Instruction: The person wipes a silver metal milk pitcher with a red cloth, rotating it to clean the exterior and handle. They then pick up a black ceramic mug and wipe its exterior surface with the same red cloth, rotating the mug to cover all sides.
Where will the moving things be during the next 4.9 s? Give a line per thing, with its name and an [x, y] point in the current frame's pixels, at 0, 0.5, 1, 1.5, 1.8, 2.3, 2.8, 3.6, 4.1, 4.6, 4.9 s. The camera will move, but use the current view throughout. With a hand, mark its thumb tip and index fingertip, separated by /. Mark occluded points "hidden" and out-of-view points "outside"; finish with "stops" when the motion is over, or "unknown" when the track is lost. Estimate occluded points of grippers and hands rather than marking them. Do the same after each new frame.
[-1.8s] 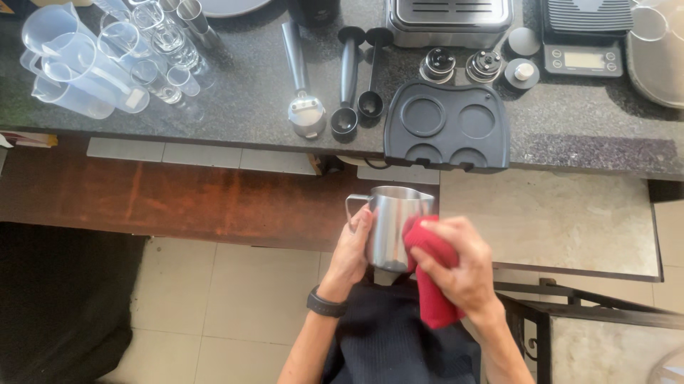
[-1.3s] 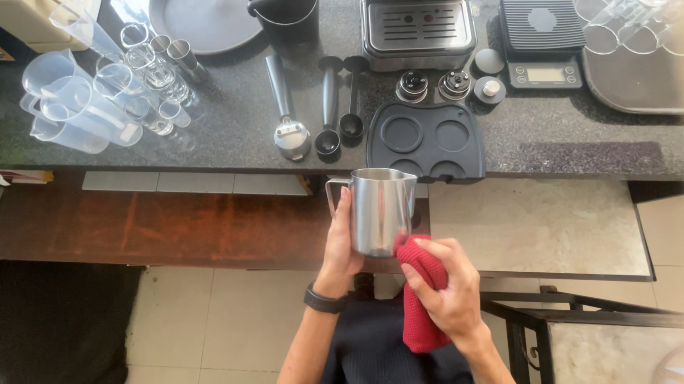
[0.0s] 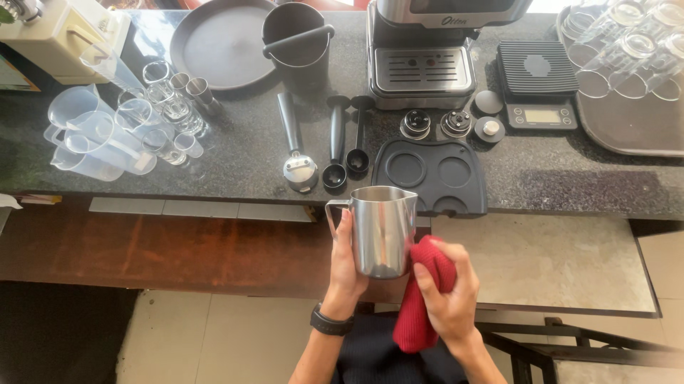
silver metal milk pitcher: [383, 231] [400, 239] [402, 241] [391, 249] [399, 252] [406, 256] [404, 254] [392, 254] [387, 259] [383, 244] [387, 257]
red cloth: [424, 293] [449, 254] [448, 273] [478, 283] [477, 294] [473, 306] [471, 303] [454, 279] [458, 307] [441, 280] [455, 281]
left hand: [344, 213]/[368, 204] [362, 216]/[387, 206] [371, 226]/[384, 202] [391, 244]/[400, 213] [405, 244]/[413, 222] [411, 246]/[420, 227] [409, 243]/[418, 225] [387, 244]/[397, 223] [391, 237]/[396, 225] [366, 234]/[368, 212] [370, 243]/[377, 228]
right hand: [418, 266]/[434, 245] [450, 225]/[464, 205] [440, 246]/[457, 226] [451, 264]/[443, 235] [438, 268]/[432, 244] [426, 266]/[414, 254] [425, 261]/[414, 251] [424, 256]/[421, 231] [423, 272]/[411, 255] [436, 264]/[447, 235] [446, 269]/[444, 239]

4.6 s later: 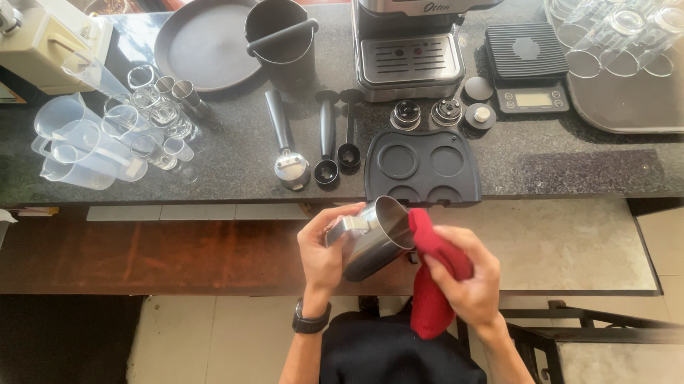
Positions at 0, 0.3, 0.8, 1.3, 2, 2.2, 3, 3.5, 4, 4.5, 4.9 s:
silver metal milk pitcher: [375, 239] [380, 252] [418, 280] [462, 300] [438, 275] [433, 276] [420, 285] [386, 290] [381, 308] [381, 310] [363, 298]
red cloth: [435, 273] [448, 273] [505, 330] [550, 347] [499, 311] [495, 326] [480, 330] [440, 358] [427, 347] [428, 335] [418, 377]
left hand: [358, 230]/[358, 208] [361, 239]/[368, 224] [410, 258]/[417, 254] [461, 275]/[466, 270] [390, 263]/[412, 246] [382, 264]/[405, 243] [383, 268]/[408, 260] [349, 276]/[369, 265] [345, 288]/[368, 282] [346, 291]/[366, 281] [325, 288]/[352, 274]
right hand: [429, 257]/[439, 227] [440, 261]/[435, 232] [476, 302]/[451, 275] [515, 312]/[491, 291] [493, 295]/[503, 269] [491, 304]/[490, 276] [470, 312]/[475, 284] [428, 339]/[431, 309] [417, 325]/[419, 290] [420, 307]/[420, 275] [409, 358]/[408, 325]

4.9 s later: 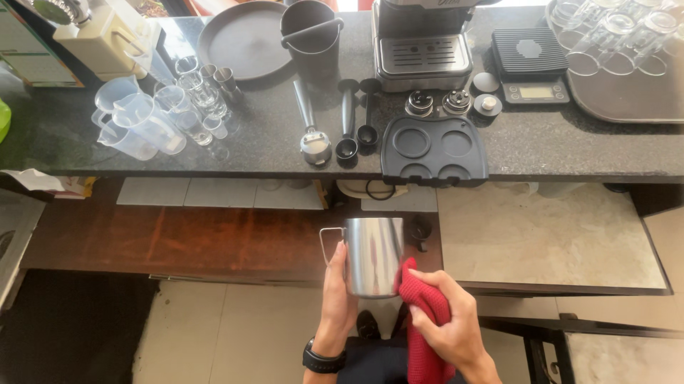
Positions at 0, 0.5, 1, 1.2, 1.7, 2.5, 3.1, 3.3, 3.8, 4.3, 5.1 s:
silver metal milk pitcher: [374, 257] [385, 275] [372, 262] [382, 274] [371, 250] [409, 242] [443, 247] [432, 239] [436, 241] [431, 232] [427, 237]
red cloth: [424, 321] [429, 288] [419, 314] [427, 277] [408, 314] [452, 300] [490, 253] [477, 284] [481, 257] [473, 278] [478, 271]
left hand: [340, 246]/[364, 237] [365, 272]/[361, 234] [346, 258]/[352, 224] [362, 265]/[365, 225] [341, 244]/[349, 218] [393, 238]/[383, 211] [435, 242]/[422, 219] [423, 234]/[412, 219] [406, 232]/[418, 217] [414, 227]/[417, 211] [414, 231]/[407, 216]
right hand: [416, 305]/[415, 276] [423, 258]/[423, 232] [415, 295]/[411, 269] [421, 250]/[422, 224] [402, 303]/[400, 274] [441, 292]/[440, 259] [473, 228]/[470, 199] [465, 277]/[458, 245] [461, 236]/[454, 206] [458, 271]/[445, 239] [465, 262]/[452, 233]

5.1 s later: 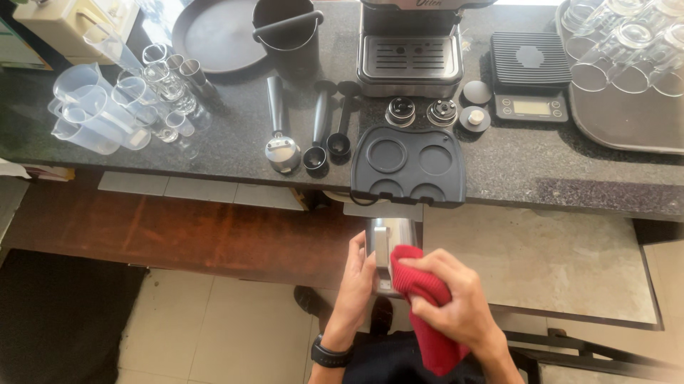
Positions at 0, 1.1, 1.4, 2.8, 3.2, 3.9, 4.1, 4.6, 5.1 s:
silver metal milk pitcher: [392, 257] [398, 259] [395, 255] [401, 266] [402, 266] [380, 260] [373, 264] [357, 261] [352, 264]
red cloth: [429, 308] [434, 299] [434, 314] [440, 302] [456, 320] [426, 321] [412, 310] [392, 308] [387, 310]
left hand: [377, 251]/[376, 232] [385, 252]/[389, 237] [382, 250]/[386, 235] [398, 255]/[391, 240] [398, 256]/[392, 238] [375, 251]/[370, 234] [369, 252]/[367, 236] [352, 250]/[351, 233] [346, 252]/[345, 237]
right hand: [418, 296]/[408, 263] [422, 280]/[415, 249] [424, 300]/[411, 267] [438, 270]/[430, 249] [442, 294]/[425, 273] [414, 289]/[399, 268] [408, 275]/[397, 254] [390, 269]/[381, 250] [382, 272]/[375, 255]

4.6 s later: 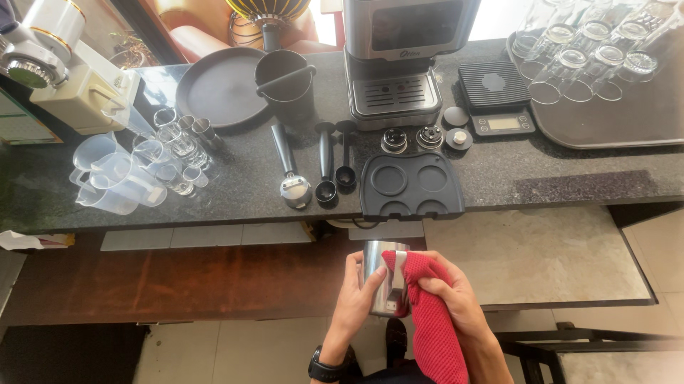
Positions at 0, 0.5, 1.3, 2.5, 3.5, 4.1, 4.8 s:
silver metal milk pitcher: [386, 278] [381, 282] [382, 275] [402, 262] [438, 241] [414, 233] [421, 237]
red cloth: [432, 316] [427, 318] [441, 330] [460, 308] [495, 259] [466, 272] [481, 291]
left hand: [381, 268]/[374, 253] [375, 271]/[369, 257] [378, 266]/[368, 249] [394, 253]/[389, 245] [428, 235]/[417, 221] [406, 232]/[405, 215] [429, 239]/[401, 219]
right hand: [423, 279]/[410, 263] [415, 283]/[404, 269] [424, 298]/[410, 282] [444, 281]/[434, 250] [475, 234]/[469, 205] [455, 241]/[448, 215] [465, 272]/[466, 245]

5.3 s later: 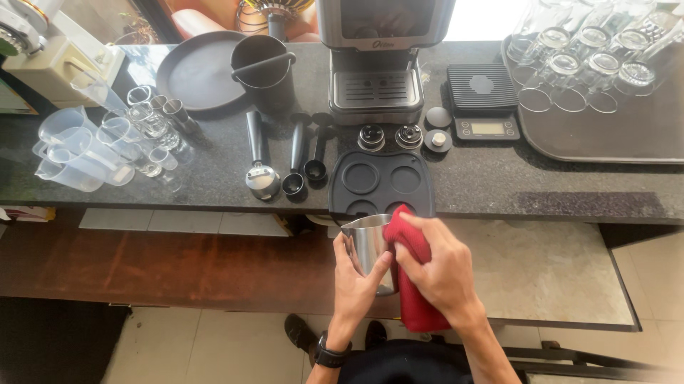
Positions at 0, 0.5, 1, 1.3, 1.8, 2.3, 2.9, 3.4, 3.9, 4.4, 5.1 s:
silver metal milk pitcher: [373, 254] [377, 252] [366, 254] [381, 266] [377, 273] [380, 263] [376, 261] [382, 269] [369, 251] [364, 255] [370, 271]
red cloth: [415, 269] [418, 279] [410, 311] [420, 298] [416, 283] [404, 304] [393, 307] [406, 277] [388, 301] [443, 300] [475, 312]
left hand: [388, 253]/[358, 228] [389, 252]/[360, 229] [372, 246]/[358, 228] [376, 256]/[364, 232] [358, 257]/[369, 231] [364, 252]/[374, 234] [346, 245]/[363, 231] [360, 250]/[370, 239] [351, 246]/[344, 224] [374, 272]/[345, 229] [383, 293]/[378, 249]
right hand: [399, 245]/[406, 217] [402, 254]/[410, 226] [393, 296]/[394, 265] [401, 279]/[404, 247] [403, 253]/[411, 226] [388, 297]/[389, 266] [372, 304]/[360, 269] [384, 263]/[378, 227] [370, 302]/[359, 267] [417, 280]/[390, 251] [436, 303]/[406, 282]

